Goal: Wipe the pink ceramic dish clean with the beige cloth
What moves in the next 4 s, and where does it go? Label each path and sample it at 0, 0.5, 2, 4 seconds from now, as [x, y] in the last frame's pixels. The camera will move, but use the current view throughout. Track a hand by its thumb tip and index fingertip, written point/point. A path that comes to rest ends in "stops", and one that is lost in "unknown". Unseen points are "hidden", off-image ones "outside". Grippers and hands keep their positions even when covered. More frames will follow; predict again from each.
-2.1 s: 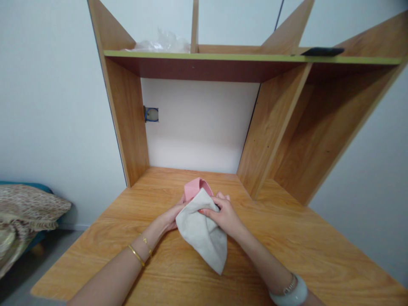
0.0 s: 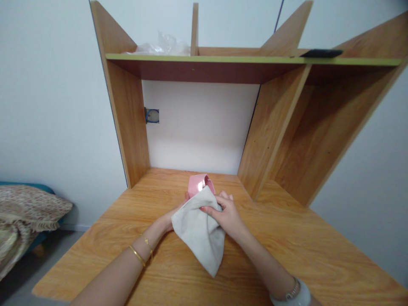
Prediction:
right hand: [201, 207]/[201, 206] [192, 216]/[195, 213] [198, 213]/[202, 209] [196, 213]/[201, 212]

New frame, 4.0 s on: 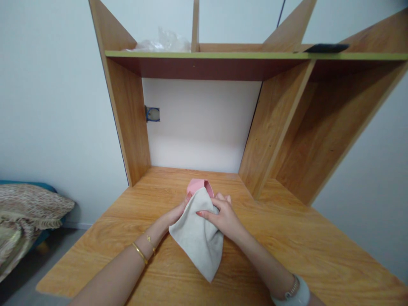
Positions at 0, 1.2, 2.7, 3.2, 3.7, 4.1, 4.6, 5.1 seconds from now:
pink ceramic dish: hidden [196, 193] hidden [201, 186] [200, 188] [196, 193] [199, 185] [196, 190]

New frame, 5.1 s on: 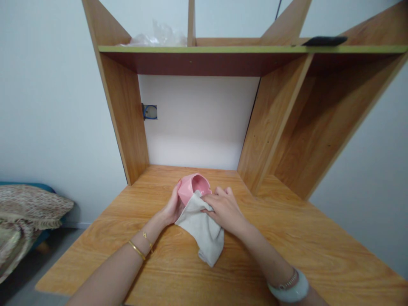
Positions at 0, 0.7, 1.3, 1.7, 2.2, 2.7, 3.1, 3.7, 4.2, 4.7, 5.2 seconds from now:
pink ceramic dish: [194, 187] [173, 177] [182, 180] [188, 189] [200, 182] [244, 197] [271, 206] [271, 208] [264, 206] [259, 204] [262, 200]
left hand: [182, 183]/[201, 189] [159, 178]/[177, 173] [165, 173]/[194, 180] [179, 181]/[204, 198] [179, 180]/[201, 198] [191, 186]/[195, 194] [188, 186]/[189, 191] [183, 184]/[186, 188] [186, 186]/[190, 190] [185, 187]/[188, 190] [185, 188]/[184, 188]
right hand: [200, 211]/[201, 207] [203, 208]/[203, 206] [212, 185]/[208, 180] [200, 184]/[196, 183] [213, 177]/[208, 176] unknown

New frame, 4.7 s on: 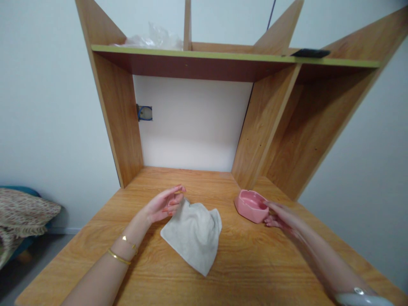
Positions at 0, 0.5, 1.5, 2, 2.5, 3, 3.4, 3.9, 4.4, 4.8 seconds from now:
beige cloth: [194, 234] [194, 234] [192, 224] [198, 219] [202, 221] [203, 199] [203, 193] [202, 193] [199, 188] [200, 189]
left hand: [180, 190]/[183, 193] [180, 190]/[179, 191] [181, 201]/[178, 202] [178, 199]/[173, 198] [182, 197]/[181, 191] [176, 186]/[174, 176] [171, 181]/[169, 171] [168, 178]/[167, 171] [164, 175]/[162, 165] [164, 175]/[163, 167]
right hand: [261, 204]/[260, 205] [241, 221]/[246, 229] [218, 204]/[218, 204] [227, 193]/[228, 193] [224, 193]/[226, 185] [234, 185]/[233, 177] [236, 184]/[236, 177] [238, 181]/[235, 179] [240, 181]/[237, 175] [240, 180]/[240, 172]

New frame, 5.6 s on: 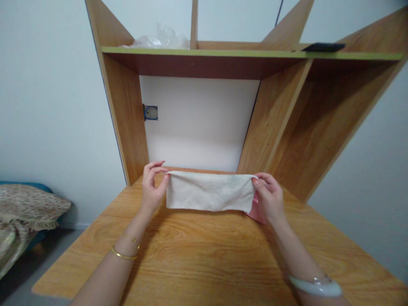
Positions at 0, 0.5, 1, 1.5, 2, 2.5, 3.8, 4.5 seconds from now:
beige cloth: [210, 191] [201, 200] [197, 203] stops
left hand: [168, 175]/[168, 172] [169, 181]/[170, 179] [167, 187]/[168, 183] [167, 202]/[159, 207] [168, 198]/[162, 204] [164, 203]/[158, 207] [166, 204]/[161, 209] [175, 198]/[170, 207]
right hand: [253, 180]/[254, 178] [235, 188]/[235, 188] [230, 194]/[225, 186] [236, 213]/[229, 210] [236, 204]/[232, 208] [238, 213]/[234, 216] [225, 203]/[225, 200] [202, 191]/[199, 190]

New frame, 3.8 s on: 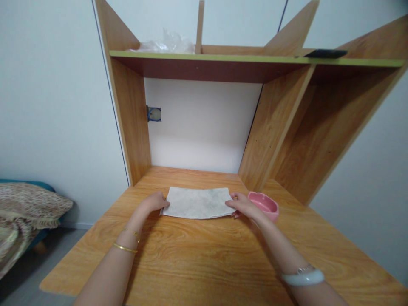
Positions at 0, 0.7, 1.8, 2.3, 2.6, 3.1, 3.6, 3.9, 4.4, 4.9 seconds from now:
beige cloth: [198, 202] [197, 205] [189, 206] [191, 206] [193, 207] [248, 243] [287, 258] [283, 253] stops
left hand: [169, 205]/[163, 210] [177, 199]/[173, 208] [175, 197]/[174, 203] [175, 200]/[174, 204] [179, 200]/[175, 205] [179, 189]/[176, 200] [180, 190]/[177, 201] [180, 191]/[177, 202] stops
right hand: [227, 204]/[227, 201] [205, 193]/[202, 191] [181, 201]/[180, 203] [206, 207]/[214, 212] [206, 206]/[210, 211] [264, 239]/[268, 242] [308, 261]/[313, 272] [301, 254]/[307, 266] [294, 236]/[295, 238] [264, 215]/[269, 213]

